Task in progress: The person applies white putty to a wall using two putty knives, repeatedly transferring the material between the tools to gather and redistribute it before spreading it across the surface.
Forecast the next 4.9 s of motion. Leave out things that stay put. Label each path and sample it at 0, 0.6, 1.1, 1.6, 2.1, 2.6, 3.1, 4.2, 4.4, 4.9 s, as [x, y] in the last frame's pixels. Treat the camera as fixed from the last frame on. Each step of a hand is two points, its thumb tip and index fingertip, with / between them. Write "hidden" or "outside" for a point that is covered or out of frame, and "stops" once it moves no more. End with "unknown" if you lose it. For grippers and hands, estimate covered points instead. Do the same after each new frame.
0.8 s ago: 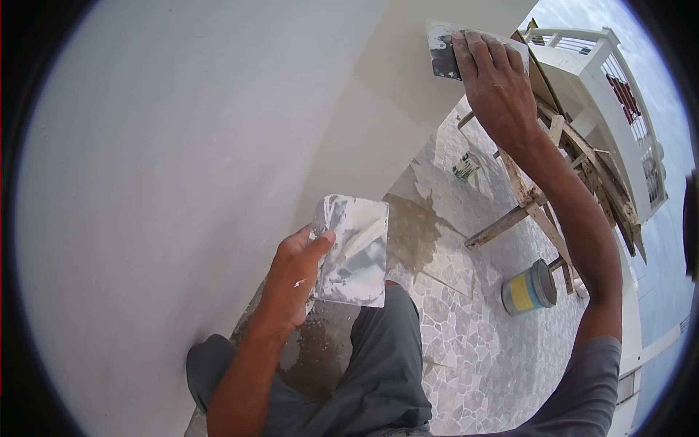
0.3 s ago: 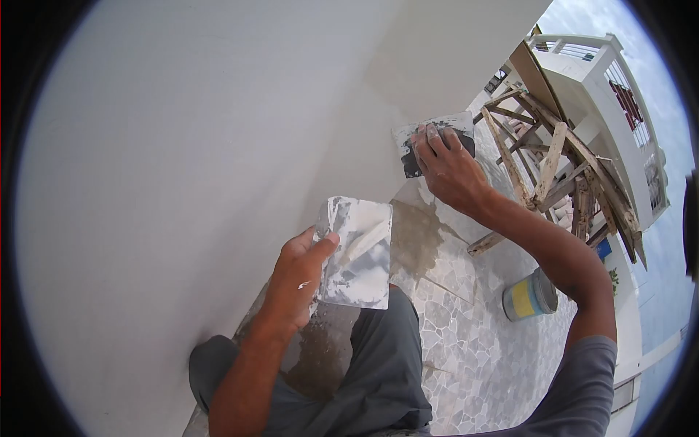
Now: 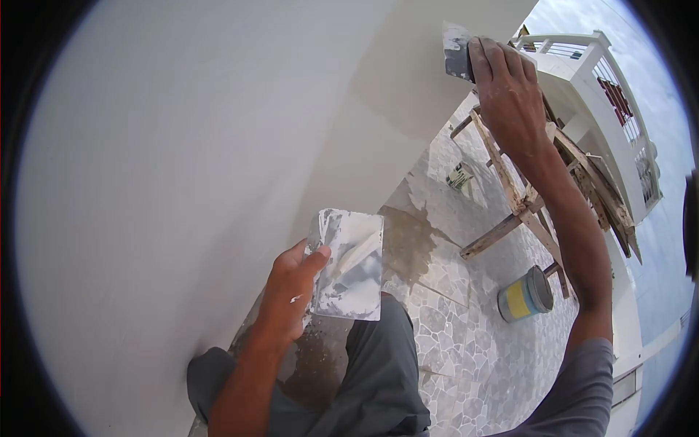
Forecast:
putty knife with dark grip: [487, 59] [458, 104] [446, 73] [486, 24] [437, 152] outside [470, 54] outside [467, 2] [412, 85]
right hand: [484, 75]/[479, 42] [457, 118]/[449, 87] [443, 85]/[438, 60] [487, 40]/[485, 13] [439, 162]/[432, 135] [525, 7]/outside [478, 57]/[468, 29] [501, 7]/outside [479, 18]/outside [419, 97]/[403, 76]

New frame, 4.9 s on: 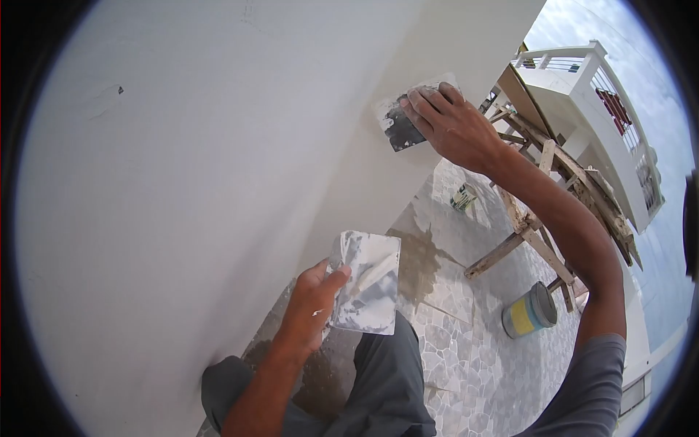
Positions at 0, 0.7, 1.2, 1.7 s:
putty knife with dark grip: [421, 114] [473, 100] [424, 162] [432, 107]
right hand: [427, 125]/[412, 105] [480, 113]/[472, 83] [427, 172]/[417, 150] [429, 120]/[419, 92]

